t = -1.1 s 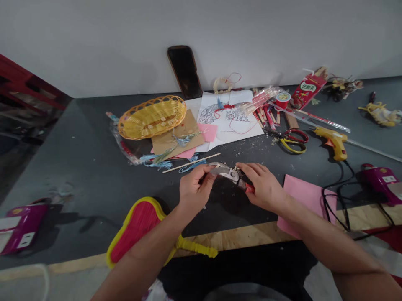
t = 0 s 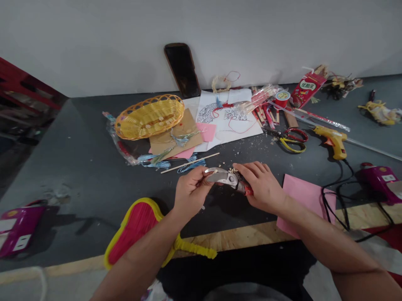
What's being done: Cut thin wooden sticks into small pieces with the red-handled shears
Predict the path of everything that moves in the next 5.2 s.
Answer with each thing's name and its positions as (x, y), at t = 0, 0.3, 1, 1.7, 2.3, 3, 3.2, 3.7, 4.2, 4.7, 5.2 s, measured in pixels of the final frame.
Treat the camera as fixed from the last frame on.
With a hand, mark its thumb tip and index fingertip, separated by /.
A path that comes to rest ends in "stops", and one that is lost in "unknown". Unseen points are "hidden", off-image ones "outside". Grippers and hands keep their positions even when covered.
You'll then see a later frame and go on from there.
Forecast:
red-handled shears: (233, 180) (233, 179) (237, 172) (237, 172) (236, 173) (236, 174) (237, 172) (237, 173) (237, 172) (237, 174) (238, 175)
thin wooden stick: (205, 176) (206, 175) (212, 168) (214, 169) (212, 170) (214, 170) stops
left hand: (217, 174)/(219, 183) (217, 174)/(221, 182) (212, 171)/(215, 174) (215, 172)/(216, 174) (214, 172)/(213, 178) (215, 172)/(215, 177) (215, 171)/(215, 177) (215, 172)/(215, 179) (218, 172)/(216, 175) (216, 173)/(215, 180) (217, 174)/(217, 178)

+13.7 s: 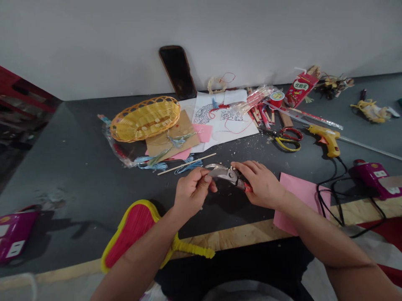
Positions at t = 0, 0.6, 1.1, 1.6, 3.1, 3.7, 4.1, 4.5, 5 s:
right hand: (246, 184)/(231, 165) (247, 188)/(232, 171) (247, 184)/(231, 164) (247, 187)/(231, 171) (247, 185)/(231, 166) (247, 188)/(232, 171) (247, 190)/(231, 173) (247, 184)/(231, 164) (247, 189)/(232, 171)

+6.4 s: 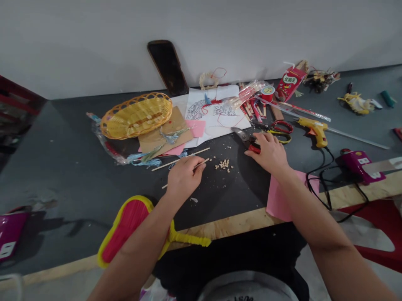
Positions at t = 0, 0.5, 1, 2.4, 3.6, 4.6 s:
red-handled shears: (247, 140) (252, 146) stops
thin wooden stick: (197, 166) (186, 174) (173, 179) stops
left hand: (203, 164)/(204, 165) (200, 167)/(208, 161) (198, 169)/(212, 161) (196, 162)/(206, 156) (202, 163)/(207, 160) (204, 160)/(207, 156)
right hand: (248, 150)/(253, 137) (242, 156)/(230, 149) (238, 161)/(223, 158) (234, 172)/(228, 165) (241, 167)/(233, 163) (276, 134)/(270, 127)

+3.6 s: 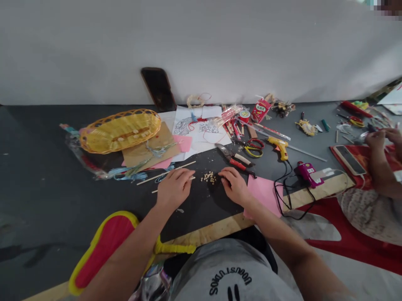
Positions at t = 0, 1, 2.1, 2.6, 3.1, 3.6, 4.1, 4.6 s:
yellow and red handled scissors: (252, 147) (248, 147) (236, 164) (232, 167) (217, 178) stops
left hand: (190, 176)/(194, 173) (192, 173)/(194, 169) (207, 178)/(210, 175) (208, 178)/(212, 177) (208, 171)/(203, 171) (206, 174)/(198, 166) (204, 173)/(195, 165) (207, 172)/(195, 166)
right hand: (225, 179)/(218, 175) (253, 149)/(248, 143) (233, 166)/(228, 153) (226, 170)/(225, 157) (217, 184)/(213, 169) (215, 186)/(210, 172) (217, 184)/(209, 172) (219, 181)/(211, 171)

